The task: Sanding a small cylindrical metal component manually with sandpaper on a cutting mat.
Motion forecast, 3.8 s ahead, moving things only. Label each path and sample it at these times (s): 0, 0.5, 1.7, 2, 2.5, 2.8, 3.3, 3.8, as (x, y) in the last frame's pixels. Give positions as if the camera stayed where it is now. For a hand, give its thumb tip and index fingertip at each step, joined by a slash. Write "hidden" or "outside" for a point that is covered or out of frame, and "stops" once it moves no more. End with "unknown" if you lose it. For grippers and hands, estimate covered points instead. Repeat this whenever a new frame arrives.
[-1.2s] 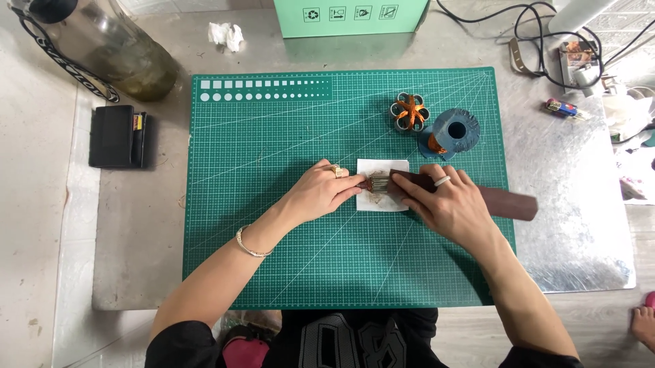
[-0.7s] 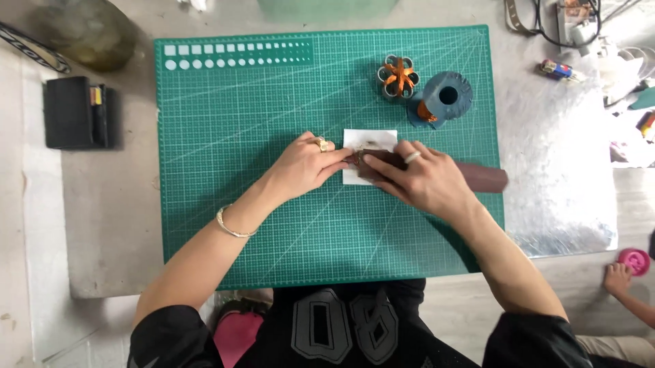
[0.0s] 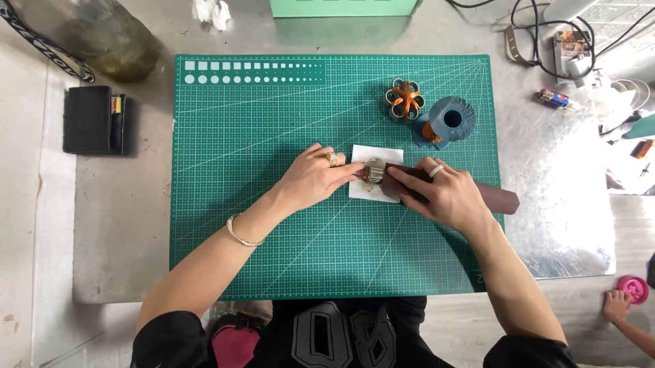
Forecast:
right hand: (402, 194)/(394, 176) (400, 195)/(393, 177) (396, 194)/(390, 174) (397, 198)/(391, 177) (406, 197)/(403, 178) (404, 193)/(411, 175) (399, 191)/(397, 187) (398, 185)/(394, 182)

